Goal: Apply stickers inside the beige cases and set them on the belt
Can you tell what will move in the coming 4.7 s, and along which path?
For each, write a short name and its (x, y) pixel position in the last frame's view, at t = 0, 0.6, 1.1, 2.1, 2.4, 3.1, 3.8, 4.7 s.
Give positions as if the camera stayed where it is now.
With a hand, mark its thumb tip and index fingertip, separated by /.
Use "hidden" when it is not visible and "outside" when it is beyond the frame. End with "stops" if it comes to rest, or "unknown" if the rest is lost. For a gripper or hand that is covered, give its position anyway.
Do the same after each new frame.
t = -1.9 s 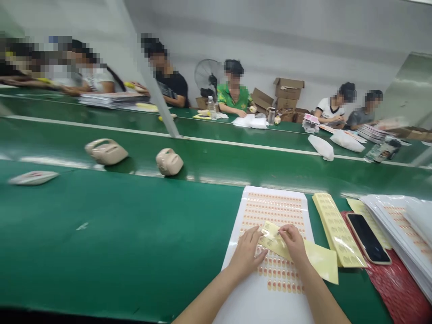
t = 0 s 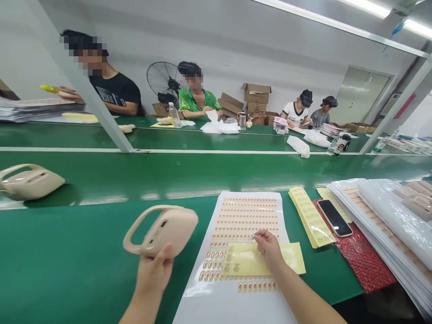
beige case with handle: (163, 231) (248, 247) (236, 261) (240, 247) (239, 246) (236, 247) (237, 247) (199, 262)
left hand: (176, 237)/(166, 233) (248, 257)/(227, 239) (216, 251)/(240, 228) (232, 232)/(223, 233) (231, 233)/(223, 234) (229, 234)/(223, 235) (225, 234)/(227, 233) (180, 271)/(190, 251)
right hand: (256, 234)/(257, 235) (252, 246)/(252, 245) (269, 221)/(265, 222) (253, 240)/(255, 242) (248, 243)/(251, 246) (245, 243)/(249, 247) (247, 255)/(249, 259) (248, 269)/(245, 263)

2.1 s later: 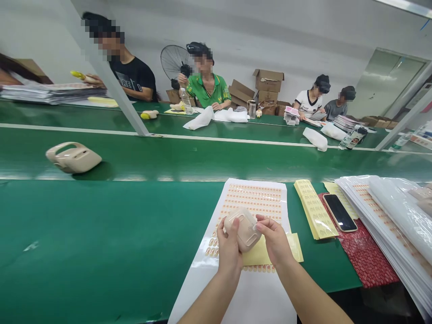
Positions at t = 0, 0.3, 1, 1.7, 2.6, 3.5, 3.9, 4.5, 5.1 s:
beige case with handle: (242, 229) (241, 229) (240, 230) (240, 231) (204, 242) (210, 255) (221, 234) (228, 231) (228, 232)
yellow sticker strip: (270, 251) (270, 251) (270, 251) (270, 251) (269, 241) stops
left hand: (236, 217)/(228, 217) (235, 217)/(228, 218) (234, 218)/(228, 218) (229, 218)/(231, 217) (188, 246)/(197, 230) (183, 264)/(196, 243) (199, 238)/(214, 222) (208, 233)/(225, 218) (212, 233)/(224, 217)
right hand: (255, 226)/(257, 228) (251, 228)/(253, 231) (248, 228)/(251, 232) (249, 239)/(251, 243) (249, 252)/(247, 247) (278, 190)/(278, 191) (249, 217)/(252, 222) (240, 226)/(245, 232) (244, 226)/(248, 231)

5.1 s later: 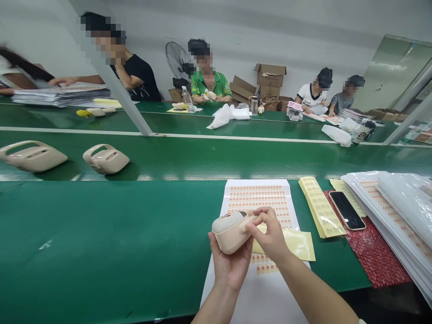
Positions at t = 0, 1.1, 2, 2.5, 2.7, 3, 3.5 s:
beige case with handle: (233, 231) (231, 242) (243, 246) (248, 255) (249, 254) (251, 253) (255, 256)
left hand: (217, 232)/(229, 215) (209, 245)/(224, 229) (255, 267)/(235, 225) (254, 267)/(244, 237) (252, 266)/(246, 238) (254, 263)/(248, 236) (257, 269)/(249, 240)
right hand: (249, 225)/(253, 230) (271, 196)/(269, 191) (250, 224)/(253, 223) (251, 242)/(253, 242) (254, 244)/(256, 246) (256, 241)/(260, 244) (253, 257)/(251, 212)

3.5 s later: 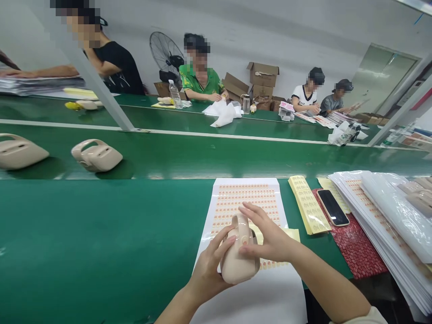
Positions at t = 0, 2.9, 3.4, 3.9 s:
beige case with handle: (239, 253) (285, 163) stops
yellow sticker strip: (282, 237) (284, 241) (323, 218) (316, 218)
right hand: (239, 255)/(238, 210) (289, 242)/(291, 242) (329, 213)/(326, 210) (322, 213)/(319, 206)

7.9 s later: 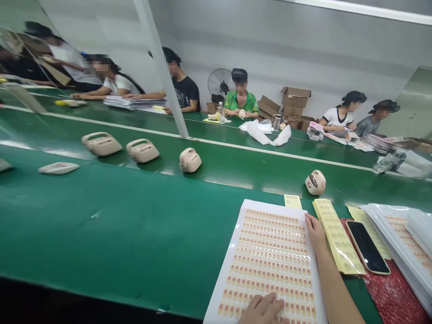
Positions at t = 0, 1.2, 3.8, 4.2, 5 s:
beige case with handle: (190, 160) (190, 160) (242, 253) (249, 243) (253, 236)
white sheet of orange stickers: (270, 265) (268, 256) (276, 281) stops

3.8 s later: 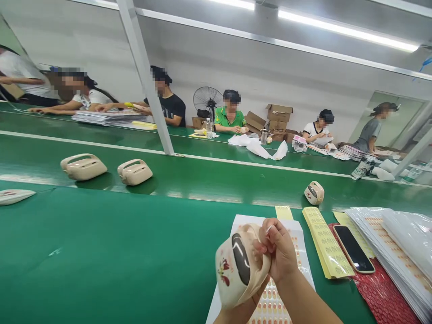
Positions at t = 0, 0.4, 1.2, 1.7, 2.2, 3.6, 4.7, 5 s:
beige case with handle: (241, 266) (247, 257) (251, 249) (249, 248) (248, 246) (231, 235) (241, 247) (250, 261)
white sheet of orange stickers: (273, 274) (273, 274) (273, 274) (273, 274) (273, 274) (264, 289) (261, 293) (265, 294)
left hand: (235, 262)/(250, 249) (217, 252)/(237, 239) (243, 237)/(236, 229) (240, 236)/(232, 229) (242, 236)/(231, 230) (212, 235)/(228, 222) (225, 238)/(238, 228) (231, 262)/(246, 242)
right hand: (272, 227)/(268, 235) (277, 236)/(277, 240) (259, 249)/(260, 254) (257, 249)/(258, 253) (258, 251)/(256, 257) (291, 229)/(289, 224) outside outside

